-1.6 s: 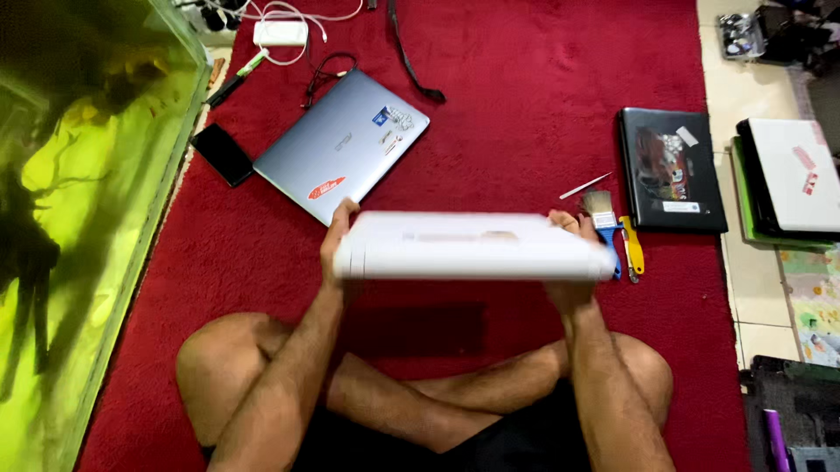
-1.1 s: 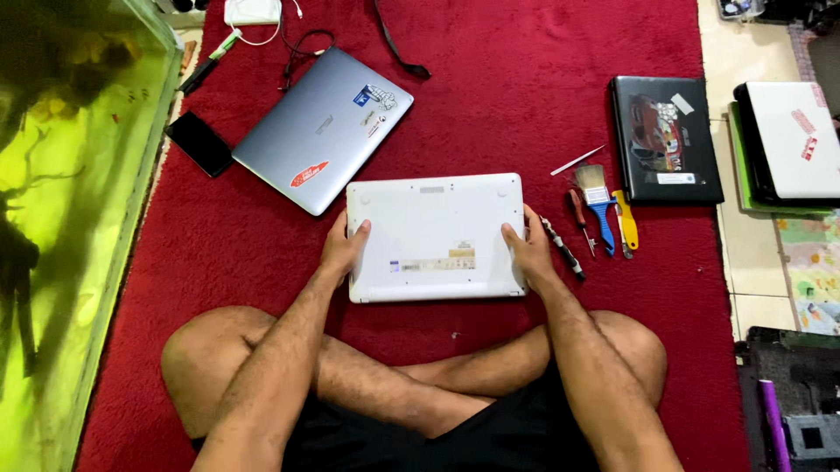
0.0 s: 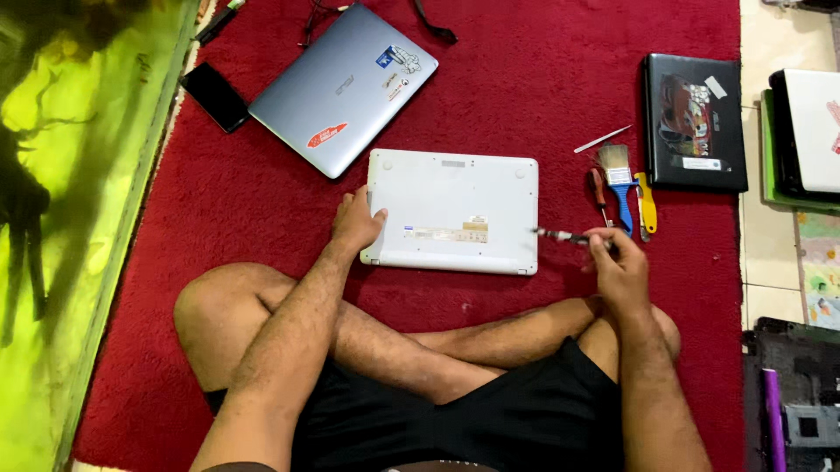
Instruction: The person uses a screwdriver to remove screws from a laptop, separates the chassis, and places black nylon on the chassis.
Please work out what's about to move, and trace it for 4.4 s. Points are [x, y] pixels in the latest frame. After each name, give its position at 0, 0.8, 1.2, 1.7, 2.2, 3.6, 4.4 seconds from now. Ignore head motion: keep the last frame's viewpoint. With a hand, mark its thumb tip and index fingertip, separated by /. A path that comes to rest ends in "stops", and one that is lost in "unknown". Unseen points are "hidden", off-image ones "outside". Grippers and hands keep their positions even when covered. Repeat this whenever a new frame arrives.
black and silver screwdriver: [572, 237] [557, 260] [543, 261] [546, 262] [548, 263] [555, 263] [605, 230]
left hand: [386, 211]/[365, 188] [392, 219]/[366, 189] [392, 220]/[365, 190] [394, 219]/[367, 186] [434, 233]/[430, 204] [526, 272]/[527, 267] [525, 263]/[524, 261]
right hand: [594, 236]/[587, 232] [558, 264]/[561, 255] [542, 260]/[552, 257] [540, 266]/[537, 266] [557, 268]/[544, 252] [559, 272]/[555, 259] [600, 207]/[595, 219]

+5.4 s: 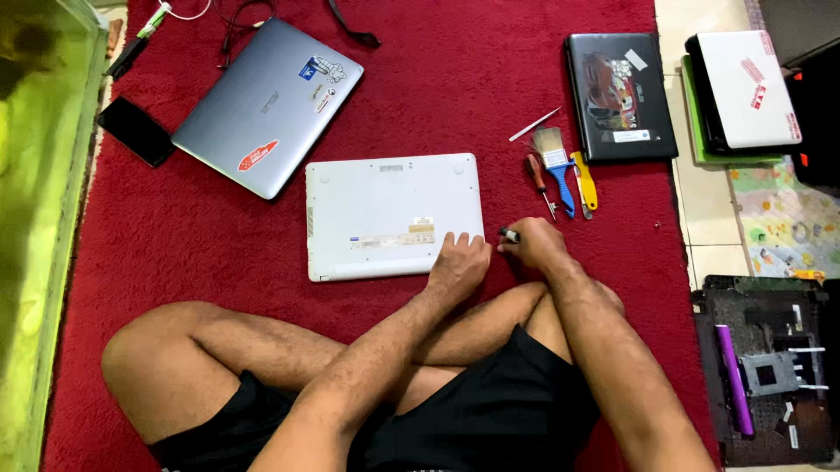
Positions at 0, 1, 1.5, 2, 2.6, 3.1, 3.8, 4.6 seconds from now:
black and silver screwdriver: [509, 236] [618, 231] [648, 225] [662, 206] [585, 194] [546, 196] [506, 209] [454, 241]
left hand: [481, 253]/[478, 255] [479, 248]/[478, 252] [487, 250]/[481, 253] [484, 254]/[485, 258] [491, 256]/[482, 254] [494, 250]/[487, 260] [417, 222]/[413, 231] [275, 225]/[267, 234]
right hand: [503, 248]/[505, 243] [656, 213]/[635, 194] [657, 211]/[661, 204] [675, 193]/[677, 185] [577, 177]/[578, 168] [541, 182]/[533, 185] [503, 213]/[513, 194] [456, 241]/[463, 226]

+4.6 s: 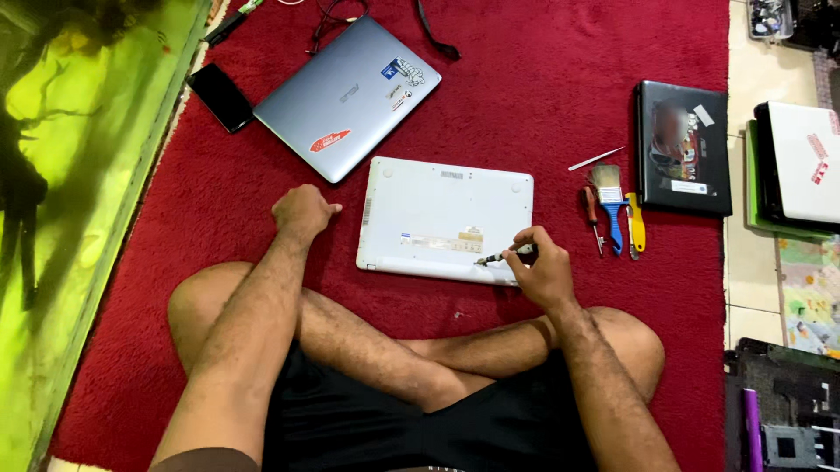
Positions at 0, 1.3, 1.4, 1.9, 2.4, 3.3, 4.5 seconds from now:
black and silver screwdriver: [507, 254] hidden hidden hidden [482, 259] [482, 257] [509, 252]
left hand: [337, 207]/[327, 214] [479, 265]/[478, 263] [478, 270]/[478, 262] [473, 271]/[460, 264] [473, 269]/[474, 263] stops
right hand: [508, 255]/[518, 242] [489, 276]/[488, 256] [483, 279]/[480, 251] [484, 273]/[479, 247] [495, 262]/[487, 249] [496, 263]/[489, 248] [513, 255]/[512, 247]

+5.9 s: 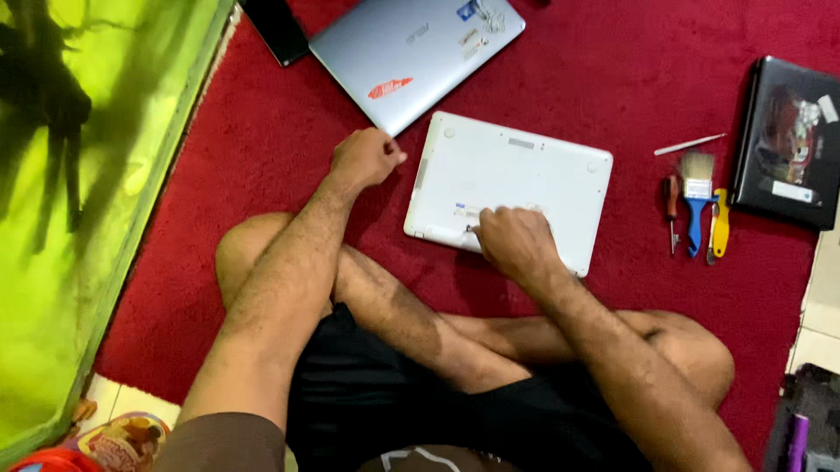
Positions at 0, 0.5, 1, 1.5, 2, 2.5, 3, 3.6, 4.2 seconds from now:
black and silver screwdriver: [475, 228] [456, 217] hidden hidden hidden [478, 219] [482, 220] [572, 217] [560, 211]
left hand: [401, 156]/[398, 161] [454, 219]/[457, 214] [470, 233]/[465, 215] [466, 232]/[460, 225] [471, 234]/[464, 216] [459, 237]/[461, 226] [462, 231]/[465, 226] [464, 229]/[459, 222] [395, 163]/[392, 156]
right hand: [485, 231]/[493, 233] [473, 226]/[470, 214] [471, 227]/[479, 215] [476, 240]/[467, 207] [475, 234]/[475, 211] [490, 226]/[477, 211] [492, 221]/[486, 212] [579, 225]/[583, 214] [566, 216]/[570, 206]

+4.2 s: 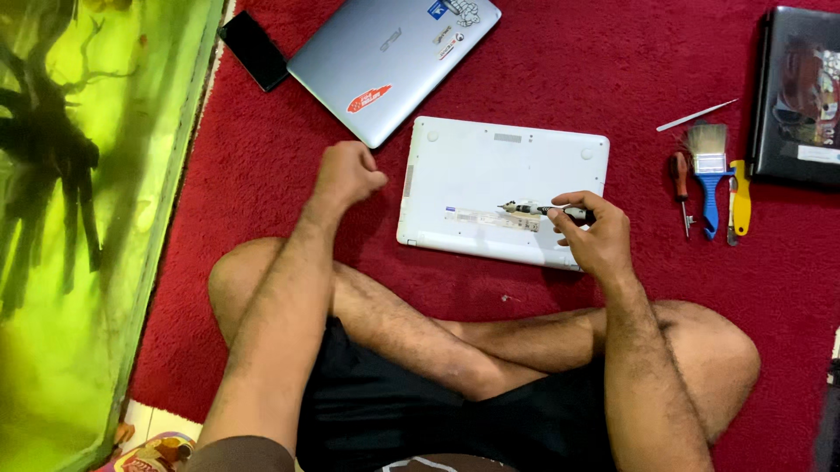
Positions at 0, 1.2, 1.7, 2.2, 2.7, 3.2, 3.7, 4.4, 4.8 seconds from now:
black and silver screwdriver: [546, 210] [415, 149] hidden hidden hidden hidden hidden [426, 147] [622, 167]
left hand: [377, 178]/[373, 171] [404, 153]/[414, 145] [412, 150]/[400, 149] [401, 148]/[404, 147] [412, 171]/[410, 153] [412, 167]/[408, 155] [410, 166]/[407, 156] [413, 161]/[409, 159] [411, 149]/[408, 150]
right hand: [552, 215]/[556, 204] [426, 143]/[425, 139] [405, 145]/[399, 114] [404, 148]/[397, 115] [408, 144]/[400, 118] [409, 140]/[408, 121] [402, 145]/[404, 125] [441, 152]/[430, 135] [629, 173]/[630, 164]

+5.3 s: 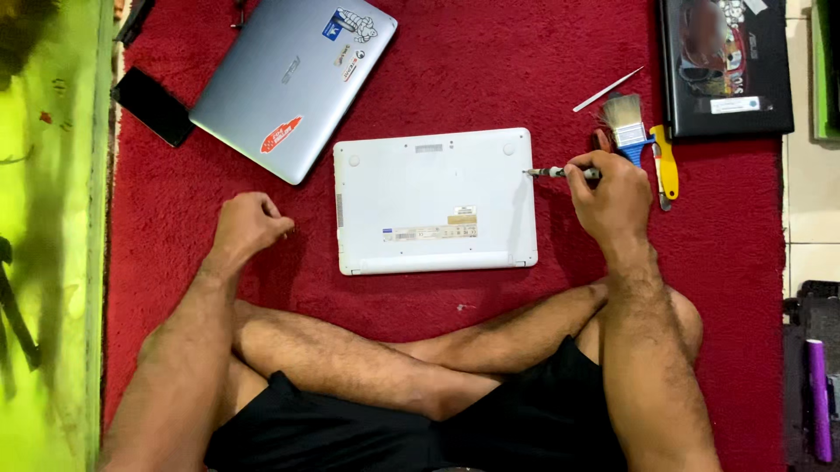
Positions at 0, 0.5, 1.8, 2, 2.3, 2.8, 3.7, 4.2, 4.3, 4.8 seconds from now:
black and silver screwdriver: [562, 172] [550, 168] [446, 176] [436, 176] [433, 174] [398, 182] [407, 177] [454, 163] [480, 168] [519, 177]
left hand: [284, 224]/[280, 223] [291, 237]/[289, 231] [424, 190]/[414, 172] [423, 193]/[415, 176] [425, 192]/[416, 178] [423, 193]/[412, 173] [425, 192]/[412, 175] [417, 183]/[414, 179] [418, 176]/[418, 174] [431, 178]/[420, 164]
right hand: [570, 169]/[572, 166] [556, 168]/[560, 167] [451, 174]/[452, 165] [443, 172]/[443, 164] [441, 170]/[442, 164] [416, 172]/[399, 157] [423, 173]/[410, 158] [466, 169]/[458, 152] [490, 174]/[487, 159] [529, 181]/[526, 168]

